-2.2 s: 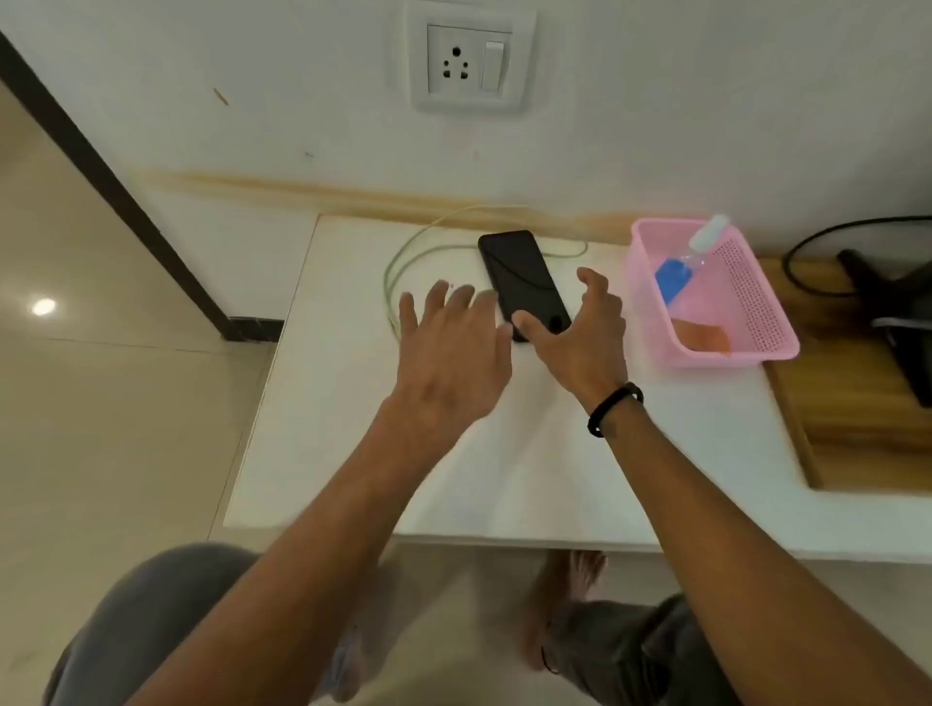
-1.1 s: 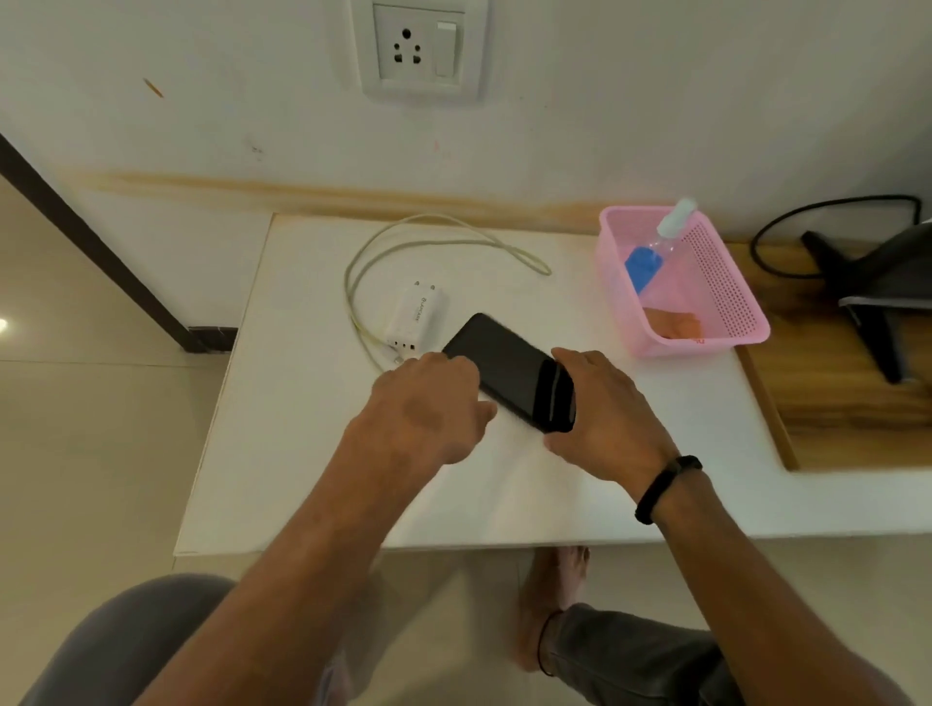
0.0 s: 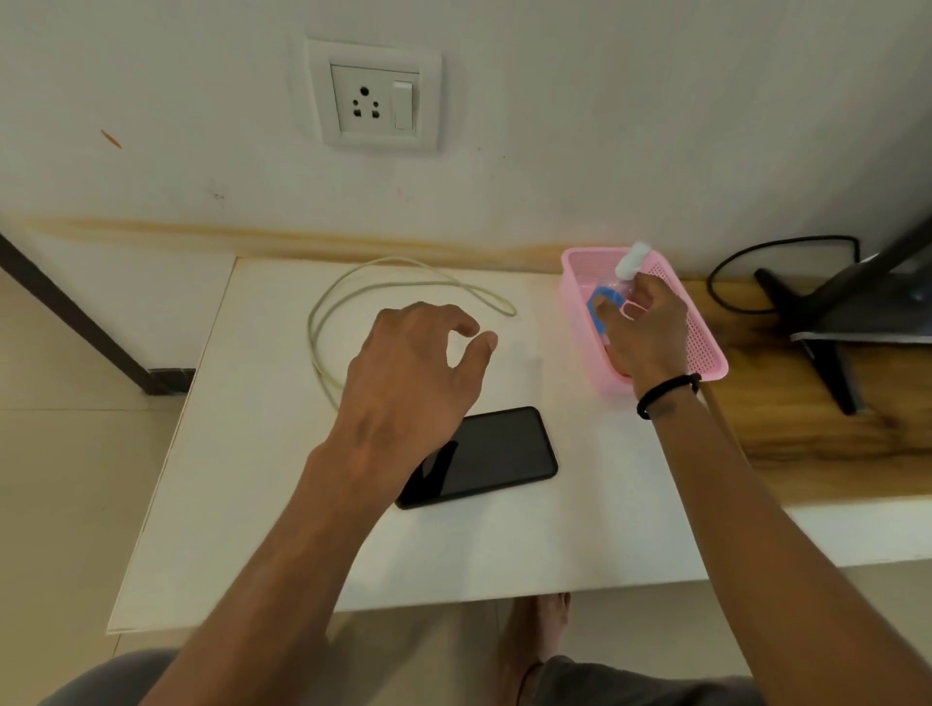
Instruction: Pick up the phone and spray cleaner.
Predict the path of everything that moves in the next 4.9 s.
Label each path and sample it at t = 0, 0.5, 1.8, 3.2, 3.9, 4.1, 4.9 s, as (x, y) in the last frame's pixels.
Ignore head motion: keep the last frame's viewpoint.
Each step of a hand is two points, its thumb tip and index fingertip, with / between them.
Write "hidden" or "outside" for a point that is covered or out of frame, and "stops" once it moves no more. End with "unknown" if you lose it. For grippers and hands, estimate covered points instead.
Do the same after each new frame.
black smartphone: (478, 456) (478, 456) (478, 456) (478, 456) (473, 466) (464, 467) (460, 466)
spray bottle of blue cleaner: (615, 293) (550, 390) (528, 454) (547, 478) (531, 480) (518, 480) (518, 471)
left hand: (493, 326)/(477, 327) (502, 268)/(517, 255) (498, 292)/(516, 286) (362, 460)/(363, 430) (435, 512)/(424, 427) (437, 513)/(425, 424) (417, 508)/(427, 422)
right hand: (596, 296)/(626, 278) (556, 347)/(532, 350) (521, 340)/(498, 409) (508, 388)/(497, 358) (510, 490)/(491, 418) (498, 495)/(478, 424) (490, 484)/(483, 416)

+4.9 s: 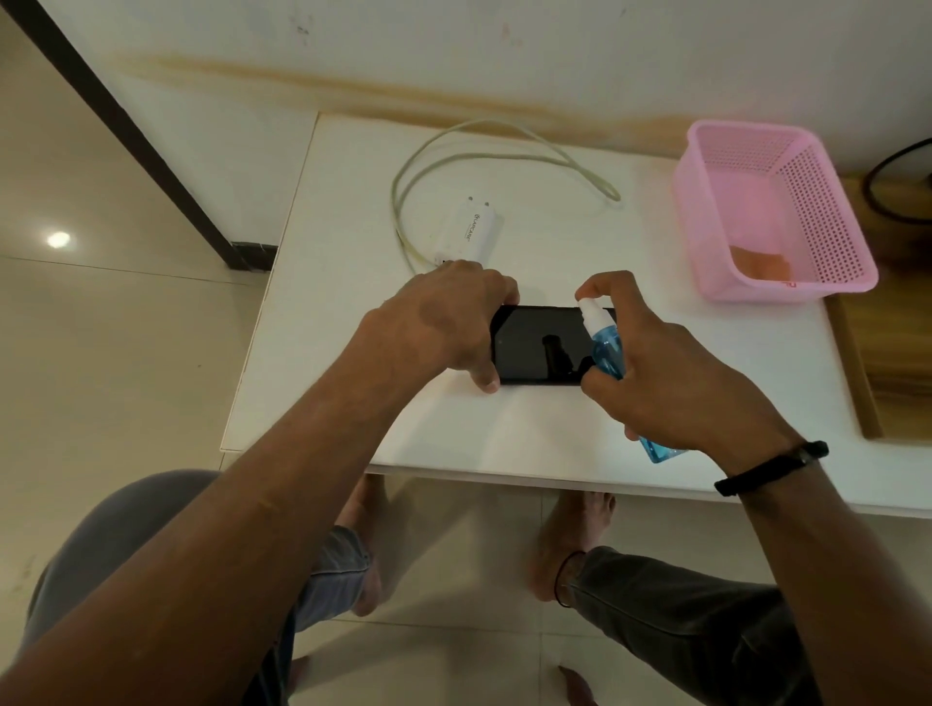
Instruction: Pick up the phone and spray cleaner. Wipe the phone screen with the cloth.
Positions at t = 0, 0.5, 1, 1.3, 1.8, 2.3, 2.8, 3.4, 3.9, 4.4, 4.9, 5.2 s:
black smartphone: (553, 345) (552, 345) (552, 345) (550, 345) (564, 345) (556, 345) (558, 345) (577, 344) (588, 350) stops
spray bottle of blue cleaner: (613, 360) (603, 363) (603, 363) (599, 366) (642, 374) (636, 433) (647, 434) (724, 417) (662, 356) (634, 320) (678, 227) (677, 224)
left hand: (497, 387)/(511, 305) (498, 384)/(510, 304) (498, 383)/(509, 307) (498, 384)/(510, 306) (497, 387)/(509, 307) (499, 386)/(501, 308) (501, 386)/(502, 308) (499, 386)/(503, 306) (503, 404)/(450, 347) (469, 346)/(458, 302) (519, 276)/(510, 254) (609, 244)/(614, 215)
right hand: (579, 371)/(582, 298) (573, 374)/(572, 306) (573, 372)/(574, 306) (574, 375)/(572, 307) (646, 253)/(602, 331) (582, 299)/(591, 367) (590, 289)/(605, 360) (680, 267)/(684, 349) (637, 260)/(631, 305) (621, 260)/(622, 249) (649, 198)/(702, 173) (651, 217)/(689, 196)

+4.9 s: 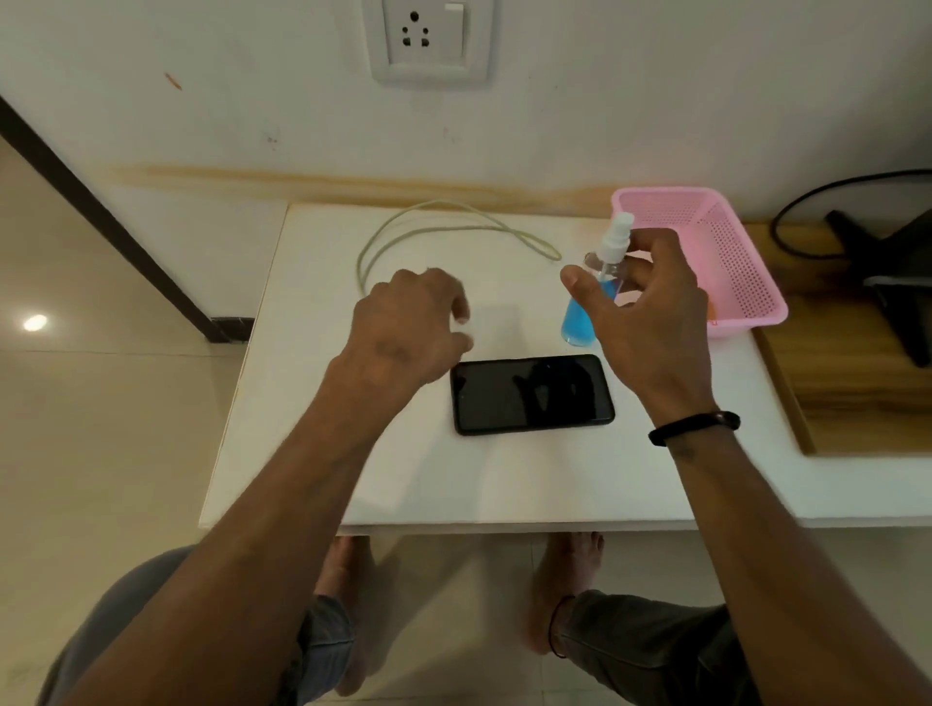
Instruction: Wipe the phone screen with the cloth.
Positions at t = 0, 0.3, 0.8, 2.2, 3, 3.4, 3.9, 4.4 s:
small orange cloth: (711, 309) (711, 309) hidden (686, 302) (604, 344) (577, 344) (643, 366) (617, 362)
left hand: (471, 337)/(462, 318) (551, 300)/(553, 275) (553, 320)/(557, 269) (595, 360)/(577, 307) (586, 299)/(600, 327) (556, 313)/(553, 317) (509, 427)/(484, 335) (486, 443)/(472, 354)
right hand: (569, 266)/(612, 241) (580, 277)/(611, 256) (610, 235)/(643, 223) (701, 270)/(695, 282) (633, 324)/(617, 314) (594, 321)/(571, 309) (629, 360)/(655, 358) (597, 362)/(606, 367)

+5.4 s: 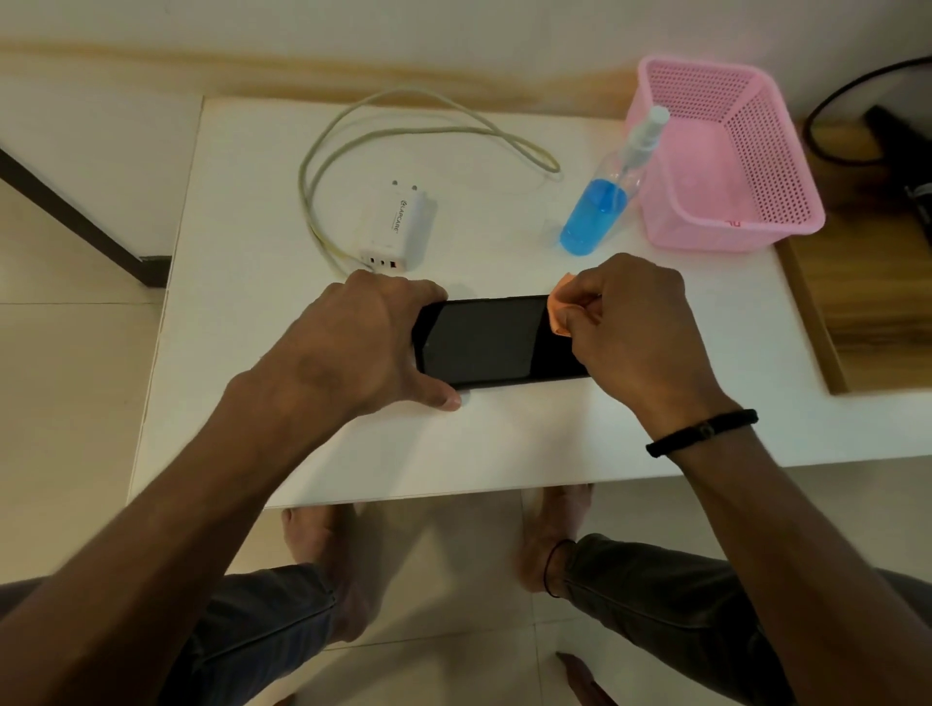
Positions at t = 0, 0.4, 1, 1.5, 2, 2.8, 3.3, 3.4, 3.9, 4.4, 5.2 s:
black smartphone: (510, 341) (506, 338) (513, 342) (488, 341) (511, 343) (472, 337) (510, 343) (510, 342) (479, 339) (510, 343) (477, 338)
small orange cloth: (564, 306) (555, 342) (588, 326) (531, 350) (585, 342) (508, 366) (584, 332) (580, 316) (519, 344) (591, 350) (516, 371)
left hand: (472, 403)/(453, 313) (465, 399)/(447, 315) (459, 396)/(456, 304) (458, 392)/(451, 302) (456, 391)/(455, 296) (457, 393)/(451, 290) (457, 387)/(452, 289) (456, 388)/(453, 290) (457, 392)/(450, 296) (456, 390)/(453, 289) (458, 394)/(451, 287)
right hand: (571, 302)/(555, 307) (574, 338)/(555, 341) (593, 318)/(584, 306) (522, 336)/(511, 337) (580, 337)/(579, 320) (502, 356)/(493, 356) (575, 318)/(585, 318) (586, 309)/(581, 306) (514, 340)/(507, 334) (583, 340)/(587, 337) (510, 363)/(501, 365)

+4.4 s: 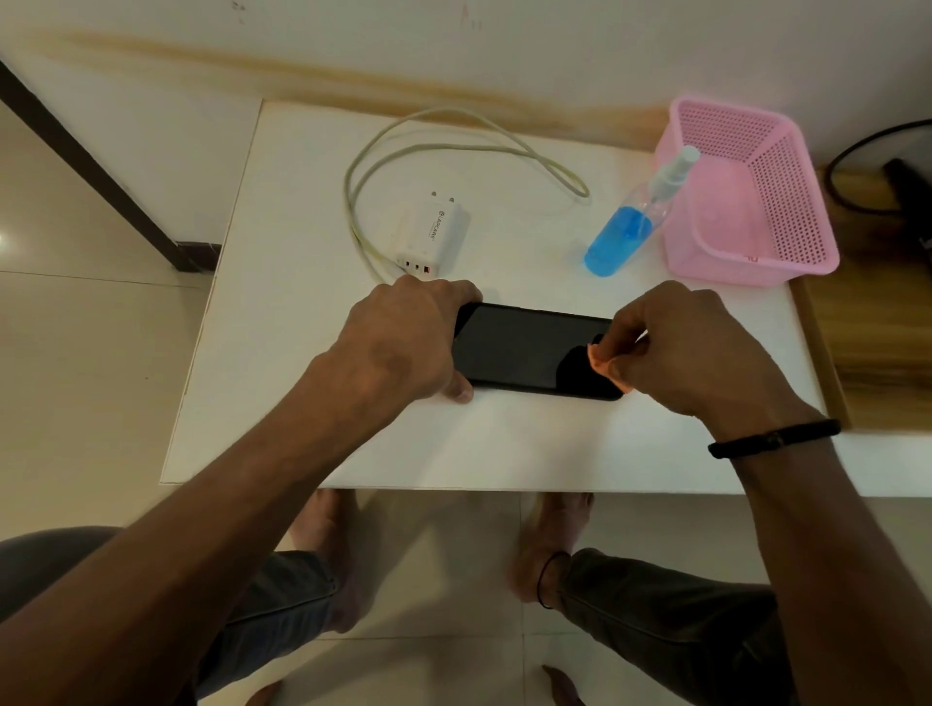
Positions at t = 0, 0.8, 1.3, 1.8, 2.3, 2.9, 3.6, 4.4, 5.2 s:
black smartphone: (536, 351) (506, 343) (540, 345) (539, 349) (553, 369) (562, 352) (521, 354) (565, 353) (547, 356)
small orange cloth: (607, 365) (535, 379) (609, 354) (592, 316) (637, 306) (660, 331) (543, 335) (638, 353) (569, 341)
left hand: (477, 392)/(481, 297) (479, 396)/(480, 295) (488, 397)/(482, 306) (503, 406)/(468, 320) (548, 480)/(535, 423) (516, 395)/(505, 284) (518, 404)/(493, 314) stops
right hand: (600, 356)/(605, 353) (530, 371)/(521, 372) (600, 333)/(615, 343) (593, 311)/(595, 305) (629, 278)/(639, 260) (650, 304)/(664, 299) (552, 325)/(540, 331) (641, 347)/(655, 329) (569, 319)/(569, 299)

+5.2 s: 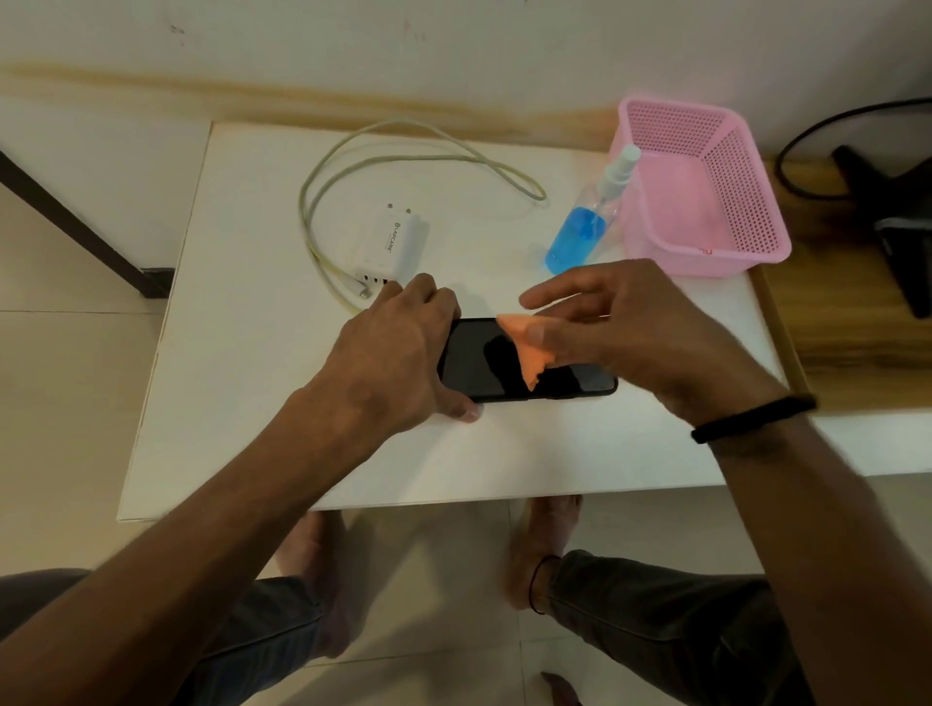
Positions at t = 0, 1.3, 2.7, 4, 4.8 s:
black smartphone: (510, 361) (515, 359) (514, 360) (531, 331) (516, 358)
small orange cloth: (527, 345) (578, 379) (565, 310) (451, 388) (587, 372)
left hand: (485, 413)/(453, 324) (478, 417)/(453, 327) (472, 416)/(442, 333) (447, 420)/(437, 332) (449, 420)/(440, 330)
right hand: (524, 323)/(525, 303) (568, 352)/(572, 355) (555, 305)/(556, 302) (450, 393)/(453, 399) (578, 358)/(583, 357)

